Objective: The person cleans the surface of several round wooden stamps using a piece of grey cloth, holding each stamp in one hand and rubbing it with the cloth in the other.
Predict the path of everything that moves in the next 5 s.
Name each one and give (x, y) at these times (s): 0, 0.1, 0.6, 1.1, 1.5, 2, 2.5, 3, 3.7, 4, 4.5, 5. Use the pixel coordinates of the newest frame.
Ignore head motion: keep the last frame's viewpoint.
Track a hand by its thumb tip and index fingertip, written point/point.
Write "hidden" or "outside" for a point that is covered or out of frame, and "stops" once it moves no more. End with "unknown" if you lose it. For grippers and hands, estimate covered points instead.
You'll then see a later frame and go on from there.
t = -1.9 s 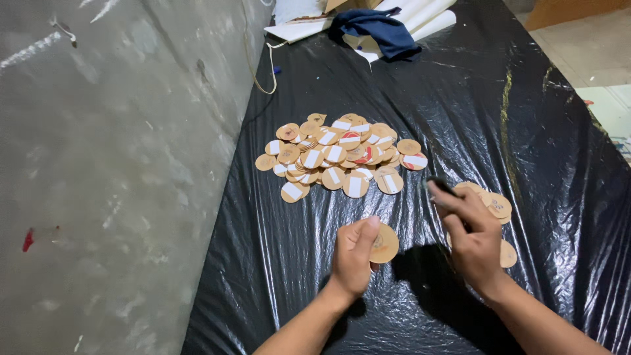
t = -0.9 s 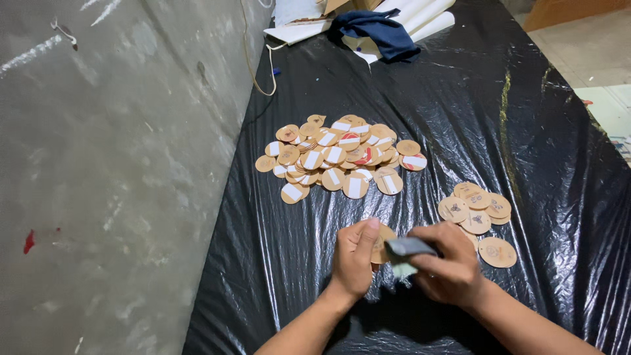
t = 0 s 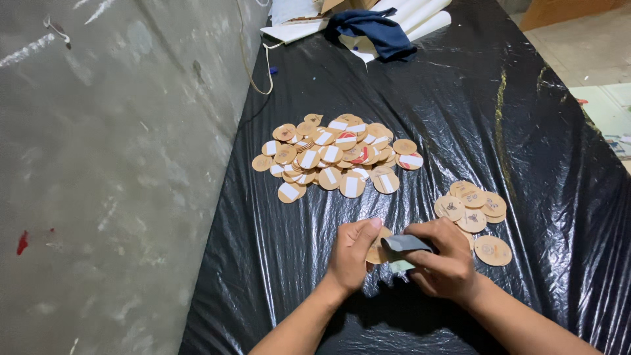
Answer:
round tan wooden disc: (378, 246) (380, 249) (376, 244) (380, 250) (377, 247) (372, 243) (374, 249) (373, 245) (373, 244) (373, 244) (377, 244) (389, 238)
folded grey cloth or sandpaper: (406, 246) (408, 238) (404, 241) (407, 235) (407, 235) (400, 253) (405, 239) (402, 248) (402, 246) (400, 254) (425, 213) (414, 215)
left hand: (378, 222)/(382, 252) (381, 224)/(387, 252) (377, 220)/(384, 247) (380, 222)/(385, 251) (378, 220)/(379, 251) (374, 218)/(376, 248) (378, 222)/(383, 252) (376, 221)/(386, 247) (375, 221)/(383, 250) (373, 220)/(378, 250) (377, 220)/(383, 247) (405, 243)/(391, 233)
right hand: (410, 259)/(410, 256) (411, 262)/(410, 245) (411, 260)/(397, 244) (413, 256)/(403, 239) (413, 254)/(402, 242) (406, 264)/(401, 261) (412, 262)/(408, 247) (411, 264)/(409, 257) (407, 270)/(405, 253) (407, 283)/(402, 262) (426, 213)/(417, 219) (407, 234)/(400, 223)

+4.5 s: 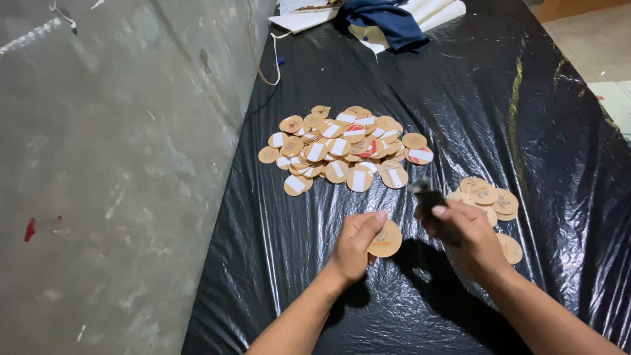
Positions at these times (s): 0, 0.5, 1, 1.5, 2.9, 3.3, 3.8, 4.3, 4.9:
round tan wooden disc: (384, 238) (396, 232) (379, 215) (378, 219) (377, 223) (377, 221) (377, 220) (378, 221) (380, 224)
folded grey cloth or sandpaper: (434, 207) (421, 209) (421, 197) (413, 227) (416, 231) (406, 240) (403, 239) (415, 229) (417, 235)
left hand: (384, 213)/(390, 241) (412, 237)/(398, 226) (386, 213)/(385, 212) (383, 216)/(387, 218) (380, 217)/(386, 224) (379, 215)/(382, 222) (379, 214)/(382, 219) (381, 213)/(386, 225) (383, 217)/(387, 224)
right hand: (435, 207)/(425, 213) (414, 228)/(408, 217) (427, 220)/(411, 199) (400, 256)/(416, 239) (407, 243)/(422, 245) (396, 255)/(416, 253) (393, 251)/(415, 257) (405, 235)/(424, 242) (406, 245)/(426, 248)

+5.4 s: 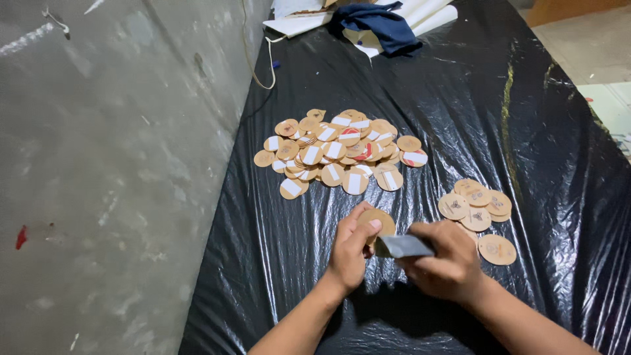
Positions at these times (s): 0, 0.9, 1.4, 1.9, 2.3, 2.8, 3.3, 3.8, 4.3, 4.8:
folded grey cloth or sandpaper: (404, 247) (402, 248) (407, 239) (423, 222) (404, 247) (403, 246) (403, 249) (413, 231) (409, 245) (405, 244)
right hand: (397, 262)/(415, 260) (392, 257)/(408, 257) (401, 251)/(420, 257) (424, 241)/(427, 249) (393, 262)/(411, 258) (396, 259)/(412, 257) (394, 262)/(411, 260) (413, 245)/(413, 243) (403, 260)/(421, 265) (397, 255)/(414, 256)

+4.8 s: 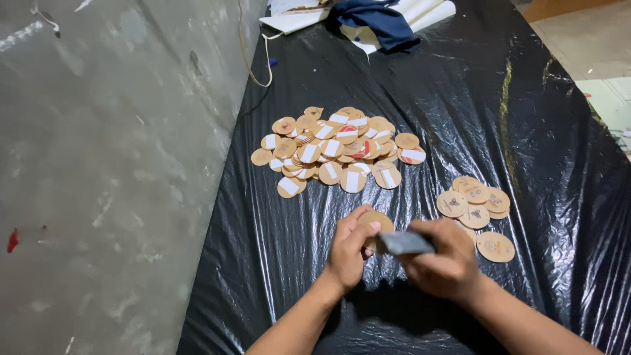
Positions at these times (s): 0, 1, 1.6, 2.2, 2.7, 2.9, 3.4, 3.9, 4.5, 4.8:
round tan wooden disc: (376, 230) (380, 236) (379, 219) (383, 224) (382, 230) (383, 230) (383, 237) stops
folded grey cloth or sandpaper: (405, 243) (425, 232) (437, 195) (412, 244) (419, 238) (417, 236) (418, 255) (423, 239) (415, 258) (414, 261)
left hand: (377, 223)/(381, 230) (381, 227)/(383, 237) (385, 212)/(385, 220) (385, 219)/(393, 219) (386, 223)/(394, 226) (387, 222)/(396, 230) (383, 228)/(392, 242) (387, 232)/(395, 245) (384, 231)/(384, 250) (386, 230)/(386, 244)
right hand: (397, 254)/(414, 255) (418, 245)/(434, 246) (448, 201)/(429, 193) (403, 252)/(421, 252) (411, 249)/(431, 254) (412, 247)/(432, 250) (413, 270)/(432, 267) (424, 252)/(436, 254) (411, 271)/(429, 272) (412, 273)/(430, 274)

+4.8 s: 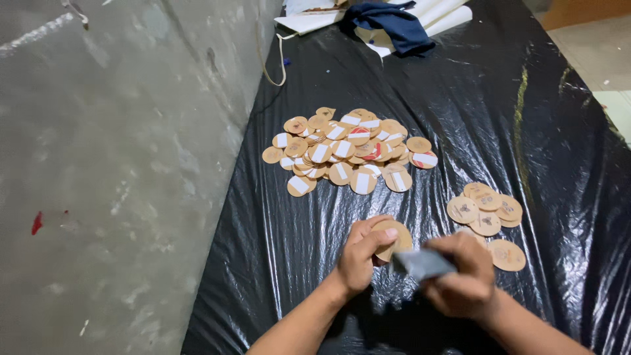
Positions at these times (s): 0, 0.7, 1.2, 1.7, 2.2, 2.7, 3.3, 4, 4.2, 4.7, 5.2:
round tan wooden disc: (391, 241) (391, 243) (390, 243) (390, 242) (389, 237) (392, 227) (396, 227) (396, 221) stops
folded grey cloth or sandpaper: (422, 263) (420, 263) (422, 259) (427, 247) (421, 258) (425, 236) (449, 213) (441, 223) (421, 240) (427, 232) (422, 246)
left hand: (394, 232)/(394, 245) (394, 236)/(399, 246) (393, 233)/(401, 249) (394, 233)/(403, 248) (390, 228)/(397, 238) (383, 218)/(405, 221) (389, 220)/(398, 227) (396, 218)/(396, 216) (390, 214)/(386, 215) (392, 217)/(385, 217) (392, 218)/(384, 222)
right hand: (419, 275)/(437, 277) (414, 273)/(425, 270) (414, 268)/(430, 265) (423, 259)/(435, 259) (412, 280)/(438, 275) (424, 246)/(441, 256) (443, 227)/(446, 222) (430, 233)/(445, 237) (409, 251)/(431, 255) (417, 238)/(437, 247) (409, 253)/(427, 255)

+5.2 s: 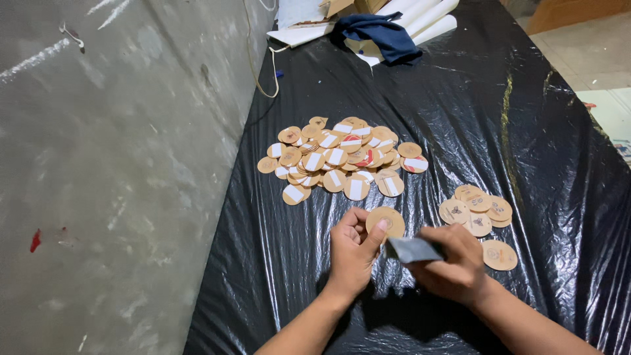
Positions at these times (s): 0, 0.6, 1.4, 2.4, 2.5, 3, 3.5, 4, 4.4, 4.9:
round tan wooden disc: (385, 225) (383, 228) (388, 233) (380, 229) (382, 230) (382, 232) (384, 233) (389, 236) (390, 237) (386, 231)
folded grey cloth or sandpaper: (415, 249) (436, 212) (427, 208) (427, 209) (427, 209) (411, 224) stops
left hand: (385, 223)/(377, 227) (380, 223)/(384, 221) (406, 248)/(395, 226) (391, 232)/(386, 225) (386, 229)/(386, 227) (386, 234)/(385, 231) (388, 233)/(383, 237) (396, 240)/(388, 243) (399, 241)/(386, 243) (389, 231)/(384, 235)
right hand: (404, 257)/(420, 258) (432, 224)/(430, 217) (423, 219)/(424, 219) (420, 219)/(423, 225) (420, 219)/(422, 225) (407, 237)/(407, 228) (410, 237)/(408, 227) (410, 237)/(407, 225) stops

